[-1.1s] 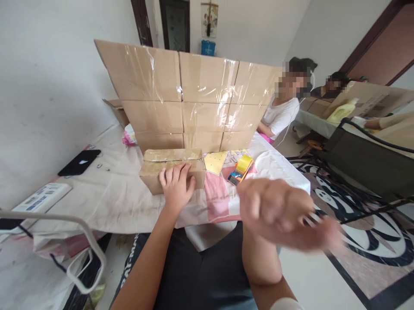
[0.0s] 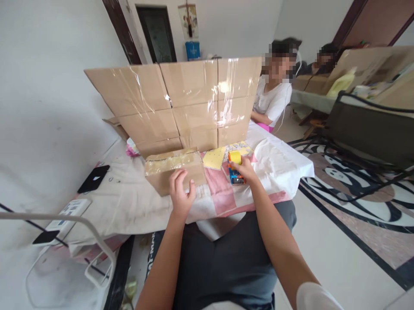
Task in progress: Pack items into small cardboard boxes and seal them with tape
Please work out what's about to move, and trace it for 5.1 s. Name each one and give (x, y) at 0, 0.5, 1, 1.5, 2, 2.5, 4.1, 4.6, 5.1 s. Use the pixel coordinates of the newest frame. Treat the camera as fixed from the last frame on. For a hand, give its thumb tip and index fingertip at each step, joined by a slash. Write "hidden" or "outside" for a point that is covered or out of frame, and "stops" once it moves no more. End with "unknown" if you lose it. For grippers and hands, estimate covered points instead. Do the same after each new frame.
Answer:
orange and blue tape dispenser with yellow roll: (236, 166) (220, 170) (242, 162) (245, 162) (244, 162) (249, 162) (234, 177) (237, 166) (239, 159)
strip of clear tape: hidden hidden (233, 185) (241, 186) (236, 185) (238, 186) hidden (159, 176) (159, 176)
left hand: (192, 180)/(190, 170) (221, 180)/(220, 184) (232, 188)/(228, 195) (239, 193)/(231, 202) (232, 189)/(223, 200) (233, 189)/(223, 200) (238, 210)/(221, 205) (160, 176)/(162, 185) (165, 177)/(164, 180)
right hand: (229, 162)/(231, 161) (225, 157)/(222, 166) (256, 147)/(249, 156) (267, 147)/(253, 155) (263, 150)/(252, 156) (265, 154)/(253, 160) (244, 156)/(244, 165) unknown

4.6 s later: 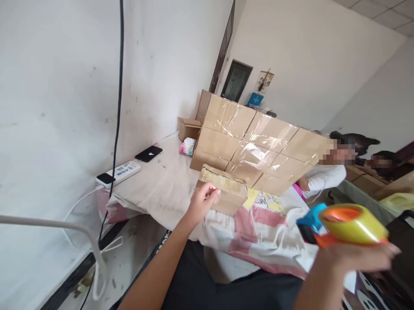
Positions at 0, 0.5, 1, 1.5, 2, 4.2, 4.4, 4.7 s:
orange and blue tape dispenser with yellow roll: (283, 227) (281, 221) (280, 216) stops
strip of clear tape: (214, 189) (214, 189) (237, 207) (229, 182) (221, 181) hidden hidden hidden
left hand: (215, 191)/(211, 198) (219, 194)/(214, 195) (237, 217)/(232, 217) (219, 200)/(215, 197) (218, 202)/(218, 185) stops

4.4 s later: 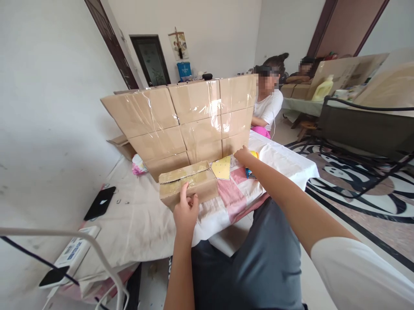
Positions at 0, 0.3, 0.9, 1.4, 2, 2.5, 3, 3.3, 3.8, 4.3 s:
right hand: (240, 161)/(236, 160) (237, 156)/(234, 154) (222, 171)/(221, 169) (223, 174)/(222, 172) (227, 171)/(224, 173) (228, 175)/(224, 177) (227, 176)/(227, 176) (231, 175)/(226, 177) (231, 169)/(228, 169) (223, 177)/(223, 177)

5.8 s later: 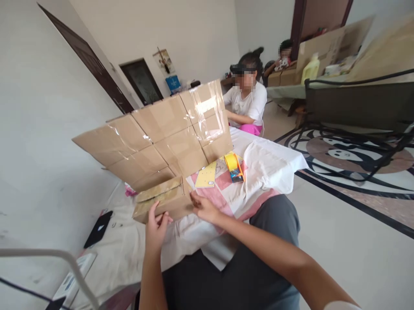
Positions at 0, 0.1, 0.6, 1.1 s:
small cardboard box: (164, 201) (163, 202) (160, 209) (158, 205)
left hand: (168, 212)/(158, 201) (167, 212)/(157, 201) (141, 219)/(123, 220) (139, 212)/(138, 216)
right hand: (191, 210)/(187, 191) (188, 207)/(188, 191) (182, 193)/(186, 187) (183, 236)/(192, 199)

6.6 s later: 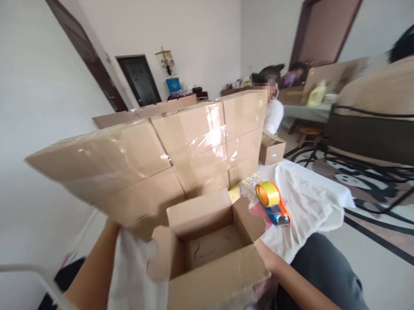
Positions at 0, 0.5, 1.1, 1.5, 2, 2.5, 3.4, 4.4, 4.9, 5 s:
small cardboard box: hidden (204, 242) (209, 270) (211, 277) (208, 283) (205, 281) (214, 294) (217, 298) (214, 295) (218, 296)
pink and blue soft pack of wipes: hidden hidden (204, 259) (222, 247) (222, 268) (224, 271) (224, 260) (222, 256) hidden hidden

